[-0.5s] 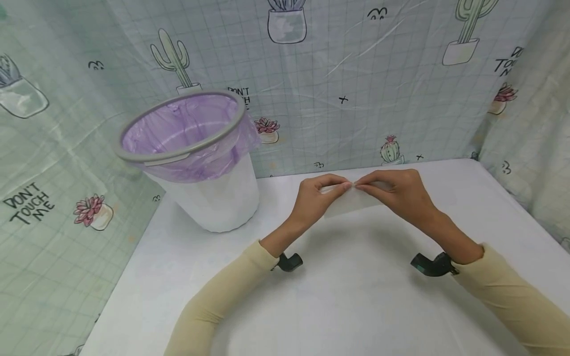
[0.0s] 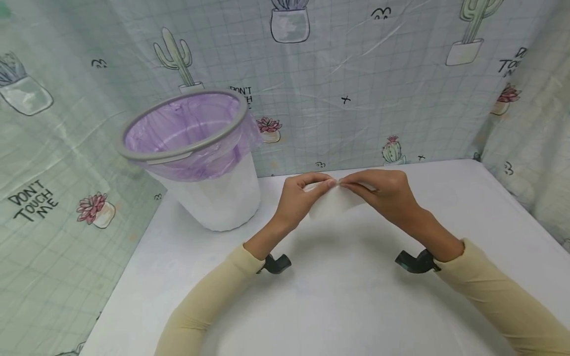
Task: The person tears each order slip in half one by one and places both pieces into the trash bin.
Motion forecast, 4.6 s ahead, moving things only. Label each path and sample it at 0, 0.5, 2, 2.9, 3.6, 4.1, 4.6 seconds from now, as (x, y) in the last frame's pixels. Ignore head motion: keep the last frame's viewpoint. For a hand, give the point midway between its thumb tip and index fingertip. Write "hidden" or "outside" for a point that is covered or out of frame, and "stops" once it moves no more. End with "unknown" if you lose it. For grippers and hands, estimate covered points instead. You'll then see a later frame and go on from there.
white paper order slip half: (323, 204) (307, 195) (267, 190) (232, 179) (209, 173) (200, 165) (197, 151)
white paper order slip half: (350, 198) (342, 194) (303, 185) (297, 188) (285, 173) (274, 157) (263, 136)
left hand: (333, 182) (315, 179) (273, 168) (237, 157) (216, 150) (207, 144) (205, 132)
right hand: (343, 186) (334, 183) (303, 184) (295, 178) (280, 160) (267, 142) (251, 118)

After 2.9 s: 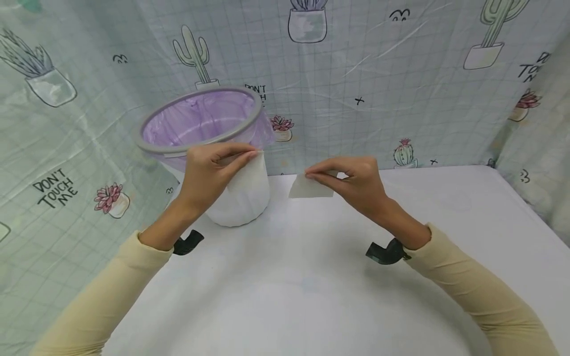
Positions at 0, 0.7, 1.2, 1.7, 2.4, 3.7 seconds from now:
white paper order slip half: (247, 175) (226, 168) (217, 160) (215, 146) (187, 120) (178, 106)
white paper order slip half: (310, 187) (300, 171) (290, 155) (279, 134) (266, 102) (231, 90)
left hand: (253, 154) (233, 146) (224, 140) (223, 128) (197, 103) (190, 90)
right hand: (309, 177) (296, 158) (283, 140) (268, 116) (244, 82) (207, 85)

